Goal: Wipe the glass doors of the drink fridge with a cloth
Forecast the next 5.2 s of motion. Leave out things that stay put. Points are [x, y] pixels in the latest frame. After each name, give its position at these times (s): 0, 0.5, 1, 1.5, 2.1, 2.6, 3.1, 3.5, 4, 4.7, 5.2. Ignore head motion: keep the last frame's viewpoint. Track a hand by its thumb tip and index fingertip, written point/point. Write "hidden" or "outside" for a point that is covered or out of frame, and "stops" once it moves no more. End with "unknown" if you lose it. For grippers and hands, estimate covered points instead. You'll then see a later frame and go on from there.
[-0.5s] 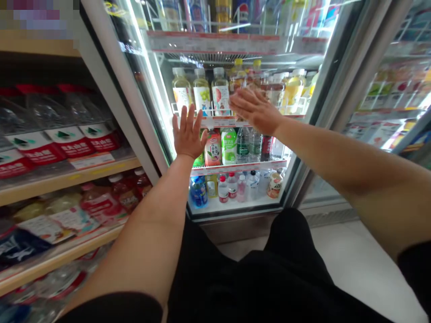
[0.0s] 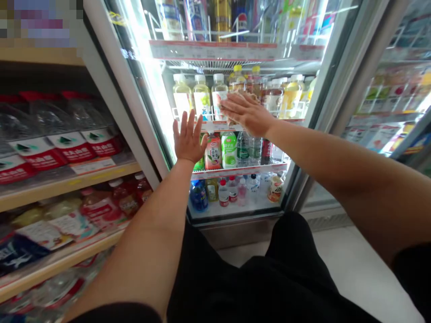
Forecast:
brown and white patterned cloth: [238, 107] [229, 87] [233, 83] [264, 92] [272, 124] [294, 109] [283, 119] [279, 125] [270, 137] [272, 122] [262, 129]
right hand: [234, 114]/[217, 107] [222, 97]/[206, 81] [222, 96]/[211, 79] [255, 100]/[249, 82] [267, 128]/[255, 119] [290, 118]/[285, 101] [280, 125]/[273, 110] [275, 129]/[266, 114] [269, 141]/[256, 130] [267, 130]/[261, 115] [257, 137]/[247, 126]

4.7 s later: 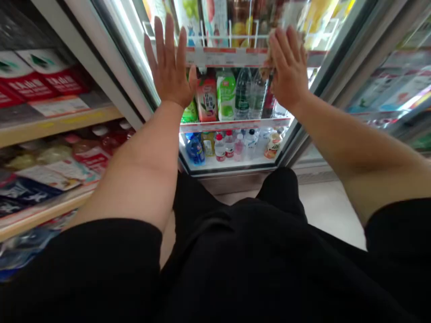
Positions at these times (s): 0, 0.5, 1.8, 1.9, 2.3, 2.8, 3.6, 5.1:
brown and white patterned cloth: [281, 56] [267, 67] [249, 38] [242, 62] [246, 52] [256, 27] [263, 45] [212, 49]
left hand: [198, 73]/[182, 35] [199, 74]/[183, 37] [200, 72]/[182, 39] [199, 71]/[184, 37] [197, 73]/[186, 35] [197, 73]/[186, 37] [195, 73]/[184, 40] [218, 83]/[226, 60]
right hand: [273, 69]/[268, 43] [259, 79]/[247, 61] [247, 53]/[227, 20] [238, 71]/[212, 49] [244, 62]/[219, 37] [250, 37]/[230, 1] [262, 54]/[239, 38] [248, 60]/outside

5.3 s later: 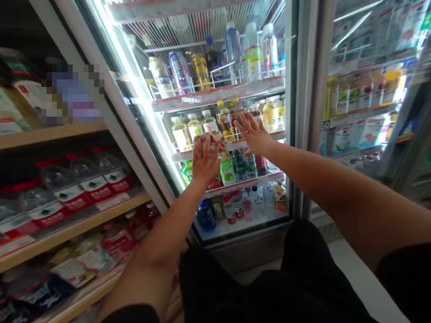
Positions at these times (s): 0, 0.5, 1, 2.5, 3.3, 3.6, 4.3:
brown and white patterned cloth: [210, 144] [212, 142] [210, 146] [207, 163] [180, 133] [192, 154] [193, 160]
left hand: [218, 157]/[219, 143] [222, 158]/[224, 142] [218, 161]/[220, 146] [216, 174]/[215, 160] [197, 148]/[191, 132] [205, 165]/[202, 151] [207, 171]/[203, 157]

